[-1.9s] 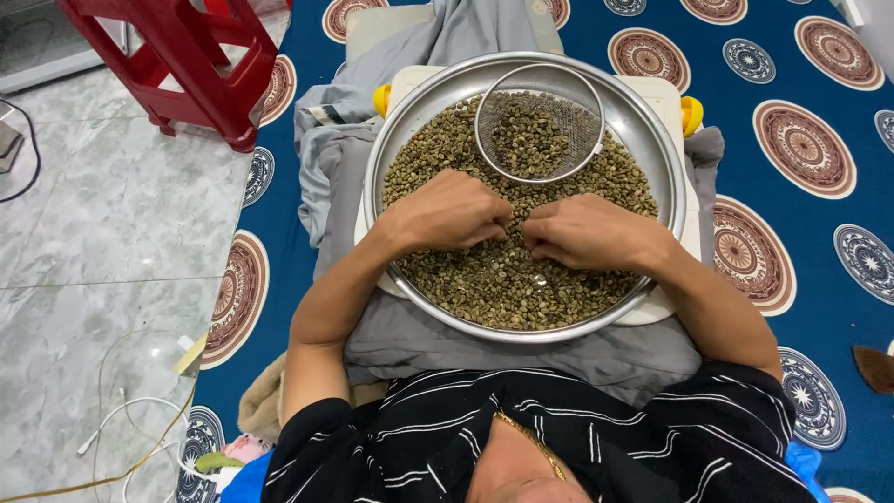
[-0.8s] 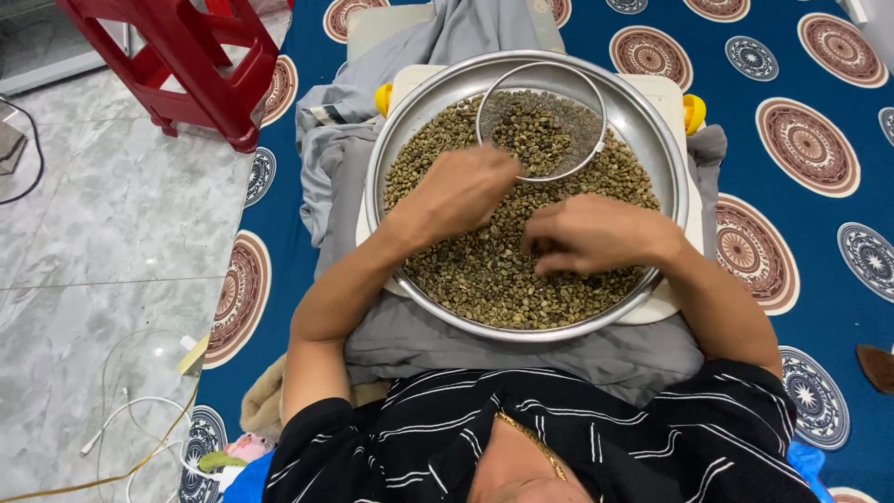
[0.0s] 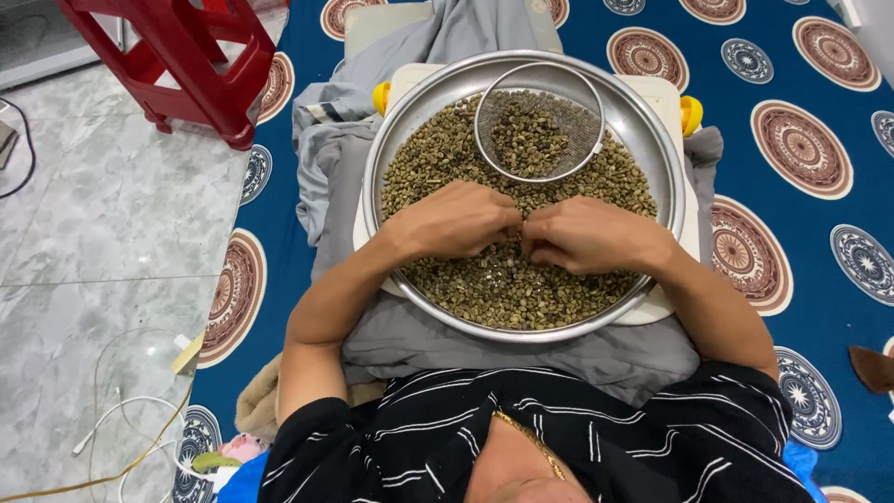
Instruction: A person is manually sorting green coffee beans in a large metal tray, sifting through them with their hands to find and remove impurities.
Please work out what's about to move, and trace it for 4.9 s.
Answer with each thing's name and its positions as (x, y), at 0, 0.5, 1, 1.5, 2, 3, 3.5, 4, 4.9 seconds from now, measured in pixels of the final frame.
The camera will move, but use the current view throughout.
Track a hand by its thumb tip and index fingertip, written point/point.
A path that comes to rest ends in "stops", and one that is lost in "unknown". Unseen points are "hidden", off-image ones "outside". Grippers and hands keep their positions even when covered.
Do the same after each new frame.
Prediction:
green coffee beans: (511, 251) (508, 253) (509, 253) (513, 249) (508, 253) (515, 251) (545, 258) (533, 251) (546, 252)
left hand: (496, 231)/(506, 230) (495, 218)/(507, 221) (497, 210)/(508, 217) (486, 156)/(535, 131) (472, 144)/(476, 175) (492, 235)/(496, 234) (525, 235)/(530, 241) (514, 221)/(529, 226) (531, 257)/(542, 234)
right hand: (542, 251)/(532, 249) (527, 258)/(521, 251) (527, 247)/(532, 247) (557, 161)/(553, 133) (527, 270)/(504, 240) (540, 227)/(535, 230) (548, 192)/(540, 178) (559, 224)/(547, 222) (559, 141)/(555, 80)

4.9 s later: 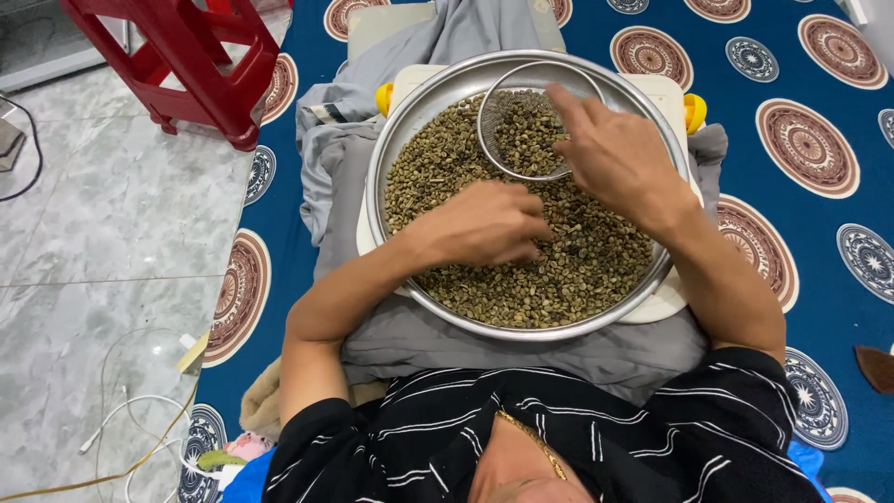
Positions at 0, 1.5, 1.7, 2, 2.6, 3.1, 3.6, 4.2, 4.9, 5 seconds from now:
green coffee beans: (548, 251) (512, 248) (511, 248) (503, 249) (507, 250) (502, 250) (531, 254) (505, 252) (514, 255) (532, 260)
left hand: (533, 257)/(544, 234) (500, 208)/(500, 206) (490, 212)/(485, 217) (477, 217)/(485, 215) (485, 221)/(494, 223) (495, 154)/(511, 141) (500, 253)/(508, 252) (498, 215)/(517, 207) (494, 249)/(520, 236) (495, 281)/(518, 263)
right hand: (561, 140)/(557, 79) (526, 223)/(526, 219) (523, 224)/(521, 217) (508, 230)/(504, 225) (518, 230)/(518, 225) (512, 236)/(509, 234) (527, 211)/(520, 208) (526, 257)/(524, 258) (533, 258)/(540, 248) (539, 243)/(535, 237)

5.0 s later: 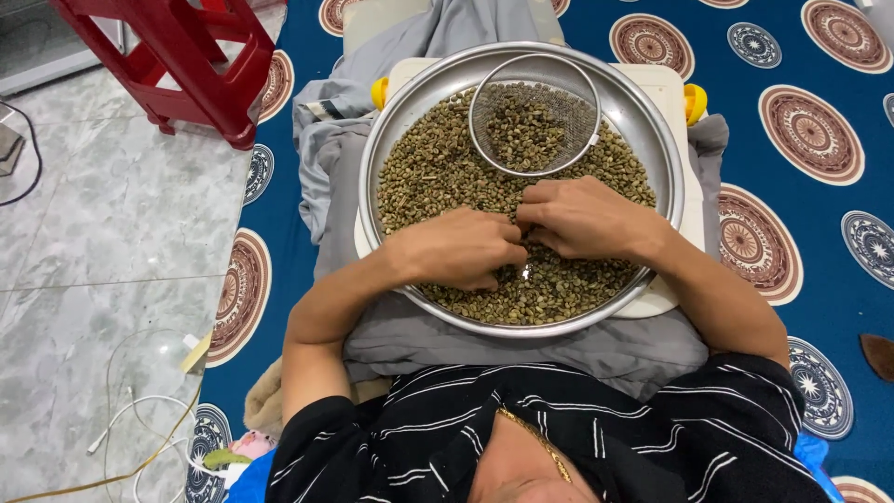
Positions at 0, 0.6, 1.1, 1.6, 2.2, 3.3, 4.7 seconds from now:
green coffee beans: (531, 254) (505, 251) (513, 257) (520, 257) (502, 252) (513, 253) (530, 250)
left hand: (493, 276)/(516, 257) (488, 226)/(498, 229) (490, 257)/(493, 251) (499, 249)/(494, 250) (501, 207)/(502, 210) (500, 218)/(510, 224) (490, 248)/(502, 255)
right hand: (537, 236)/(533, 231) (527, 259)/(519, 253) (536, 240)/(527, 234) (540, 248)/(532, 245) (525, 257)/(522, 258) (535, 277)/(530, 246) (558, 141)/(547, 136)

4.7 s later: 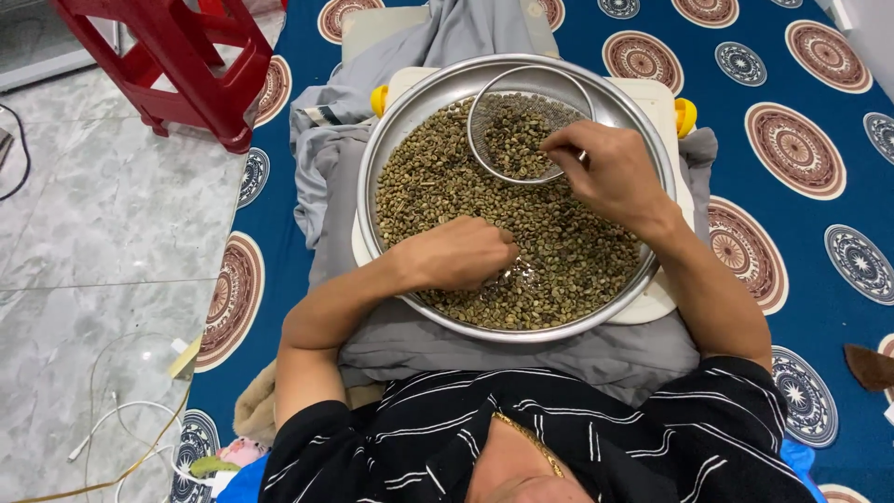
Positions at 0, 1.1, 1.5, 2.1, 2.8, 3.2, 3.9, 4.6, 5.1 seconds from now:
green coffee beans: (525, 256) (510, 270) (514, 257) (522, 259) (499, 258) (500, 256) (493, 254) (514, 265) (493, 254)
left hand: (486, 253)/(497, 260) (486, 281)/(486, 268) (491, 251)/(491, 253) (484, 284)/(499, 269) (486, 241)/(488, 243) (494, 203)/(507, 205) (483, 229)/(486, 237) (480, 275)/(492, 266) (482, 235)/(493, 226)
right hand: (554, 150)/(544, 145) (521, 254)/(516, 247) (532, 228)/(534, 228) (536, 232)/(534, 228) (525, 276)/(512, 269) (523, 265)/(527, 263) (519, 274)/(510, 267) (525, 246)/(523, 244) (517, 284)/(505, 280)

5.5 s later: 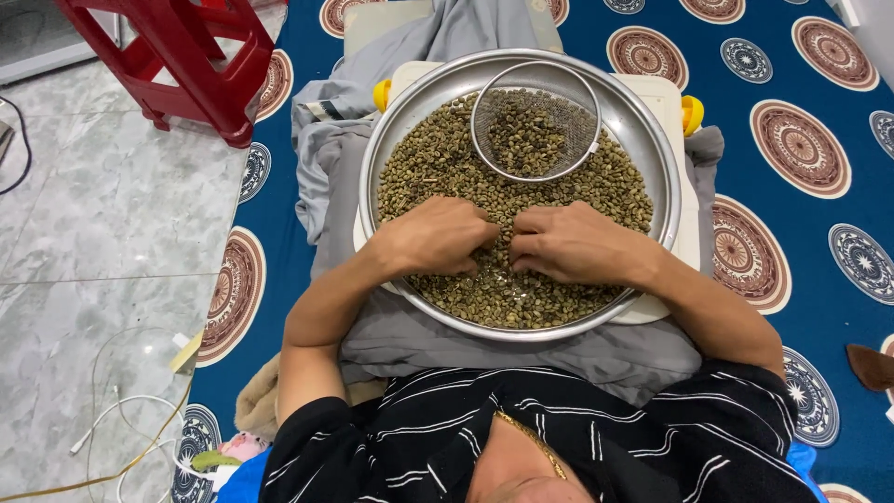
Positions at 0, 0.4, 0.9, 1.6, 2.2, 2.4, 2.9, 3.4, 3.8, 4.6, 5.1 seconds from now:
green coffee beans: (501, 253) (504, 253) (512, 250) (500, 251) (519, 252) (512, 253) (500, 253) (515, 272) (491, 262) (511, 258) (503, 264)
left hand: (472, 257)/(478, 248) (488, 238)/(491, 238) (483, 228)/(492, 224) (481, 254)/(474, 247) (473, 284)/(496, 260) (478, 261)/(477, 257) (493, 226)/(486, 229) (490, 266)/(495, 267) (491, 244)/(491, 249) (487, 241)/(483, 244) (478, 276)/(481, 266)
right hand: (522, 260)/(518, 253) (523, 259)/(519, 258) (550, 156)/(550, 127) (520, 246)/(524, 240) (548, 155)/(546, 126) (528, 237)/(517, 227) (516, 269)/(511, 254) (529, 251)/(520, 249) (511, 287)/(503, 271) (531, 250)/(520, 238) (517, 259)/(512, 245)

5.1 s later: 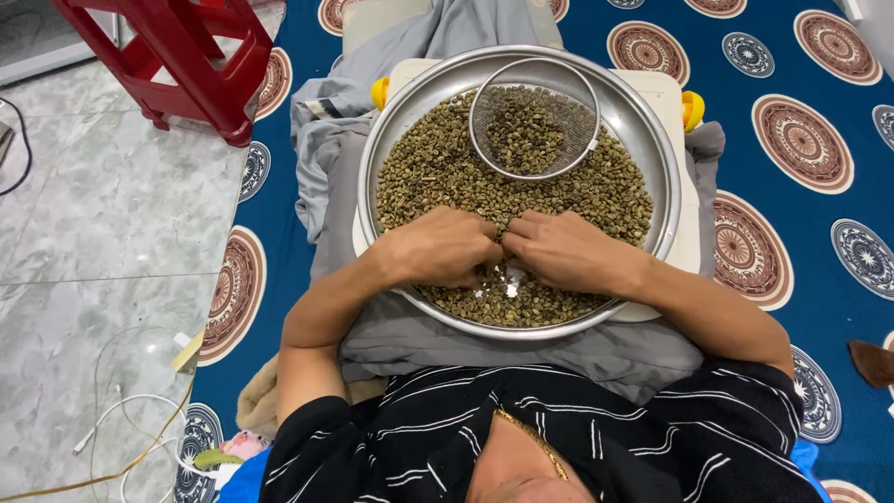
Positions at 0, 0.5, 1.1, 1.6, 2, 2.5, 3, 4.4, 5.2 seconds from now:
green coffee beans: (503, 263) (500, 252) (508, 271) (499, 251) (508, 266) (525, 259) (519, 261) (513, 257) (507, 230)
left hand: (477, 275)/(481, 264) (473, 222)/(482, 223) (489, 272)/(493, 272) (477, 228)/(483, 228) (488, 269)/(488, 269) (501, 268)/(500, 263) (492, 264)/(495, 264) (492, 253)/(491, 256) (512, 276)/(513, 273)
right hand: (516, 257)/(512, 243) (532, 237)/(515, 229) (521, 251)/(510, 245) (523, 257)/(509, 249) (523, 259)/(519, 254) (544, 226)/(528, 226) (545, 238)/(545, 260) (525, 242)/(527, 240) (526, 261)/(521, 258)

